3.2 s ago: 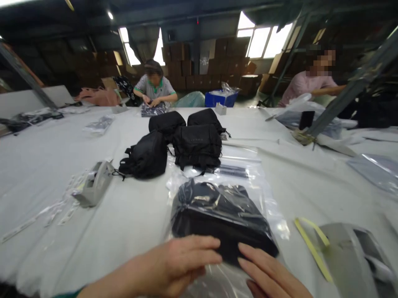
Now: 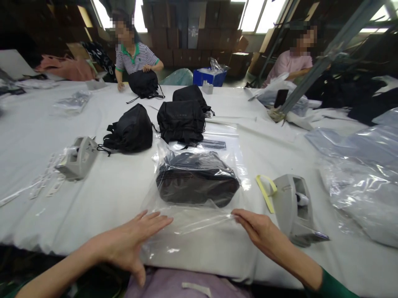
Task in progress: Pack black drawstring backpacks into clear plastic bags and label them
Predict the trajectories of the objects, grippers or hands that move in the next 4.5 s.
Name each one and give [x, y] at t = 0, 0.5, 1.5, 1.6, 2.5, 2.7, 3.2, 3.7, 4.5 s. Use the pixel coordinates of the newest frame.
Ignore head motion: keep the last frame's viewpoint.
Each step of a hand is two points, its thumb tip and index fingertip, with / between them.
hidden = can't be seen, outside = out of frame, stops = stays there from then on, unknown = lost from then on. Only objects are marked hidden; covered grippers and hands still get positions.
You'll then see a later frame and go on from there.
black backpack in clear plastic bag: [197, 182] [199, 175] [199, 175] [201, 174] [198, 175] [195, 176] [197, 180] [196, 181] [196, 183]
left hand: [143, 277]/[170, 218] [138, 187]/[141, 195] [149, 167]/[151, 174] [149, 166]/[151, 174] [148, 172]/[154, 179] [140, 171]/[142, 175] [198, 175]/[202, 174] [195, 175]/[198, 176] [206, 181]/[204, 181]
right hand: [237, 216]/[230, 214] [242, 195]/[240, 199] [260, 184]/[258, 198] [262, 191]/[262, 201] [224, 180]/[221, 168] [220, 179]/[217, 177] [252, 181]/[246, 175] [222, 200]/[226, 185] [293, 191]/[287, 187]

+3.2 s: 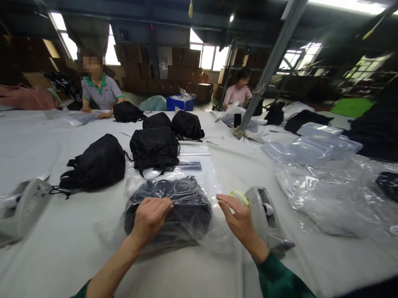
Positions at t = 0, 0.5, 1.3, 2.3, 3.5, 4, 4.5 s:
black backpack in clear plastic bag: [169, 211] [167, 213] [168, 215] [163, 215] [160, 214] [162, 208] [158, 208]
left hand: [170, 205]/[174, 203] [166, 206]/[170, 206] [178, 210]/[176, 211] [177, 212]/[175, 210] [176, 207]/[173, 209] stops
right hand: [218, 203]/[213, 197] [194, 229]/[196, 212] [250, 207]/[246, 202] [296, 269]/[291, 272] [192, 210]/[195, 208] [190, 206]/[186, 191] [188, 213]/[183, 202]

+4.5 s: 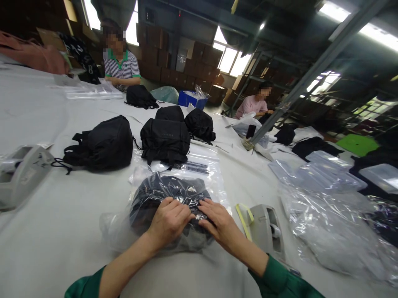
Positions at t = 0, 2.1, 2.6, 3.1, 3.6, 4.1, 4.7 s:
black backpack in clear plastic bag: [171, 210] hidden [175, 220] [175, 223] [163, 223] [163, 217] [162, 212]
right hand: [202, 223]/[198, 210] [311, 293]/[303, 291] [299, 296]/outside [263, 271]/[260, 265] [153, 229]/[162, 229] [151, 211]/[158, 208] [153, 208]/[162, 208]

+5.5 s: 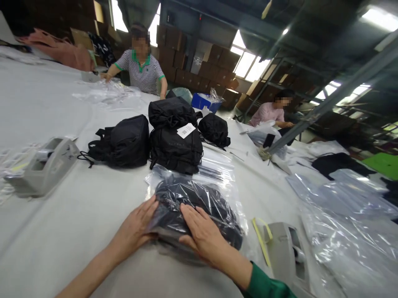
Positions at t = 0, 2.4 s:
black backpack in clear plastic bag: [194, 217] [205, 293]
left hand: [156, 229]/[160, 203] [135, 251]/[138, 235]
right hand: [181, 235]/[179, 207] [228, 273]/[216, 250]

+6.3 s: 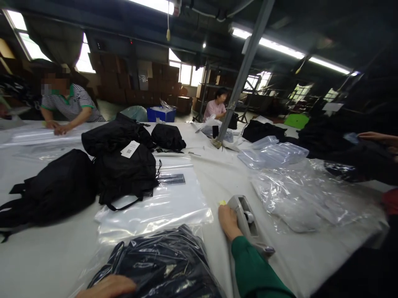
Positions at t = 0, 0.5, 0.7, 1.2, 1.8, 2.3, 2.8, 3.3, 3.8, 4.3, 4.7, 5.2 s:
black backpack in clear plastic bag: hidden hidden hidden [165, 253] [165, 253] [165, 253] [165, 253] [165, 253] [165, 253] [165, 253] [165, 253] [148, 279]
yellow label backing strip: [223, 204] [211, 200] [206, 199] [190, 194] [173, 203] [170, 209] [172, 212] [180, 212] [195, 222] [207, 208] stops
white barcode label: hidden hidden hidden hidden hidden hidden hidden hidden [212, 203] [232, 201] [193, 208] [165, 228]

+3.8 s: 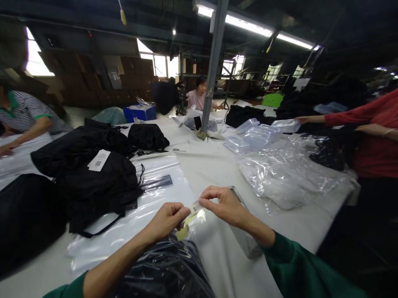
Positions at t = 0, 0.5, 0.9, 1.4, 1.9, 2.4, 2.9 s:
black backpack in clear plastic bag: [163, 270] [163, 270] [163, 270] outside outside outside outside
yellow label backing strip: [185, 228] [197, 208] stops
white barcode label: [196, 208] [219, 199] [170, 225] [144, 252] [116, 278] [120, 279] [122, 274]
left hand: [193, 207]/[185, 221] [193, 183]/[192, 190] [121, 247]/[139, 235] outside/[132, 294] outside outside outside/[128, 269]
right hand: [201, 200]/[199, 204] [226, 200]/[224, 197] [177, 218]/[169, 219] [152, 240]/[155, 246] [126, 262]/[130, 267] [132, 265]/[130, 272] [133, 266]/[129, 275]

